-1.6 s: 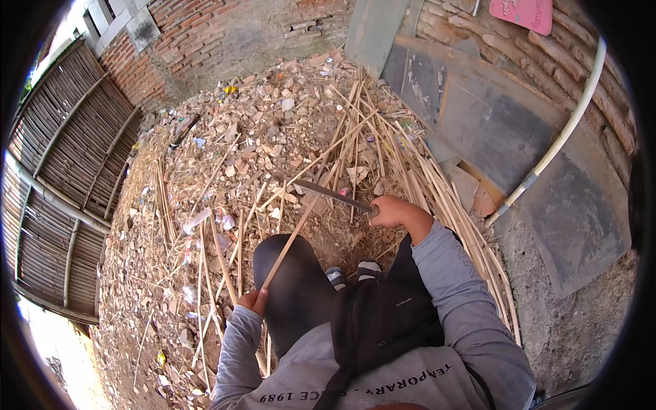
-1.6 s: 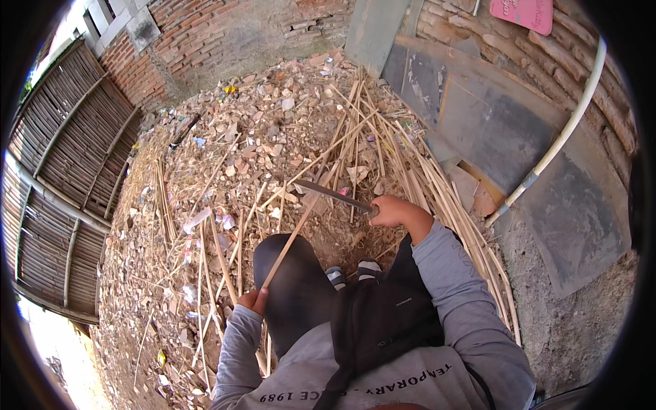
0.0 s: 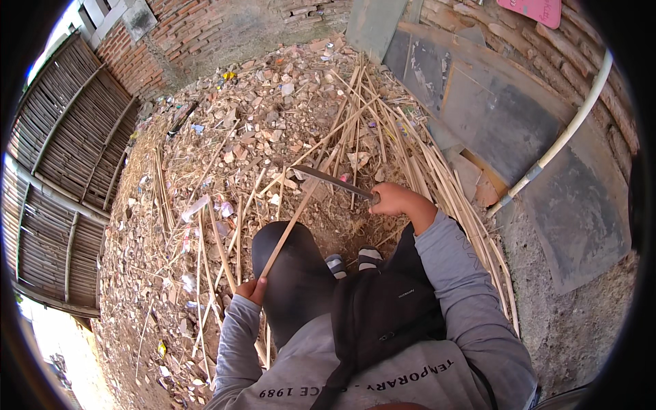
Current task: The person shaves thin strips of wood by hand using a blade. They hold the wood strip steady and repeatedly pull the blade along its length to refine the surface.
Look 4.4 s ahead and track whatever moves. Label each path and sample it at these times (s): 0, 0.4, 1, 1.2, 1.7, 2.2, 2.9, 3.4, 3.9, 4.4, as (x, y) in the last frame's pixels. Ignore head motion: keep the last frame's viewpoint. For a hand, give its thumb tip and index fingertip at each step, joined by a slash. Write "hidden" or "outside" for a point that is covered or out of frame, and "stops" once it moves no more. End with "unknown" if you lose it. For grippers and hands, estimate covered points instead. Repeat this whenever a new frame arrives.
dark-bladed machete: (336, 181) (338, 178) (330, 190) (351, 159) (358, 159) (431, 162) (469, 309) (468, 281) (463, 271) (462, 264)
thin bamboo strip: (302, 206) (303, 203) (298, 208) (282, 204) (238, 259) (234, 249) hidden hidden hidden hidden
left hand: (266, 278)/(266, 283) (264, 278)/(264, 284) (263, 281)/(263, 289) (246, 289)/(246, 300) (238, 322)/(239, 329) (226, 298)/(220, 295) (269, 308)/(270, 311) (266, 310)/(266, 312) (252, 311)/(250, 312) (256, 317)/(255, 317)
right hand: (372, 212)/(373, 197) (375, 205)/(379, 194) (370, 213)/(373, 200) (381, 194)/(387, 185) (388, 194)/(394, 183) (446, 199)/(455, 194) (456, 341)/(461, 341) (461, 313)/(466, 313) (456, 300)/(463, 301) (462, 293)/(468, 293)

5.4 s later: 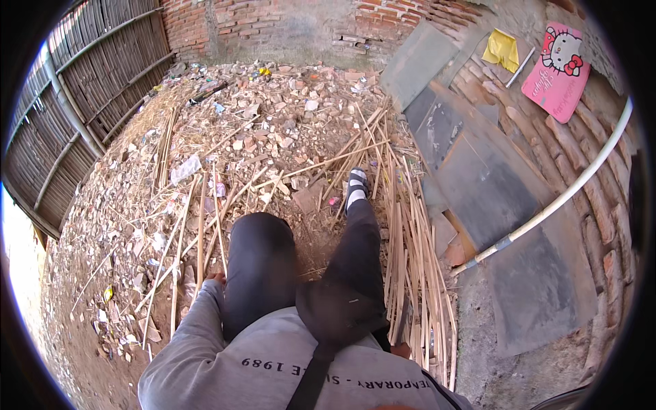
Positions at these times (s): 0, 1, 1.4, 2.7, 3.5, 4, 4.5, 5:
dark-bladed machete: hidden (416, 300) (441, 286) (356, 256) (328, 229) (344, 224) (345, 205) (377, 193)
wide bamboo slat: hidden (406, 276) (423, 241) (266, 266) (282, 254) (299, 256) (301, 243) (319, 233)
dark flip-flop: hidden hidden hidden (431, 327) (395, 202) (416, 218) (410, 188) (418, 201)
left hand: (220, 270)/(222, 272) (218, 222)/(221, 226) (250, 196)/(248, 195) (220, 249)/(215, 238) (229, 289)/(212, 283) (238, 289)/(218, 276) (239, 288)/(221, 280) (232, 286)/(219, 280)
right hand: (393, 347)/(397, 349) (410, 333)/(417, 329) (425, 323)/(431, 321) (415, 282)/(419, 270) (355, 269)/(368, 263) (360, 266)/(369, 264) (363, 246)/(372, 244) (381, 238)/(393, 236)

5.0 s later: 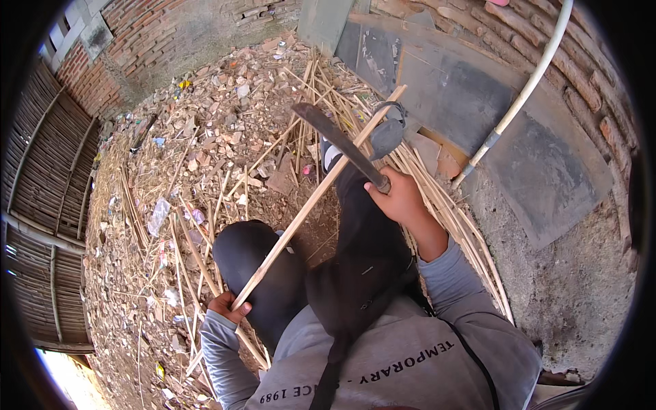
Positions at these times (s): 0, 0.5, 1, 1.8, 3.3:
dark-bladed machete: (342, 143) (428, 127) (428, 154) (449, 108) (542, 198)
wide bamboo slat: (305, 210) (308, 219) (308, 216) (307, 217) (280, 236)
dark flip-flop: (387, 131) (400, 140) (394, 150) (402, 148) hidden
left hand: (253, 307)/(238, 307) (255, 306)/(238, 304) (251, 305)/(236, 303) (249, 306)/(233, 306) (241, 300)/(220, 298)
right hand: (370, 186)/(380, 178) (417, 173)/(425, 175) (420, 200)/(427, 197) (420, 162)/(426, 138) (518, 223)/(531, 225)

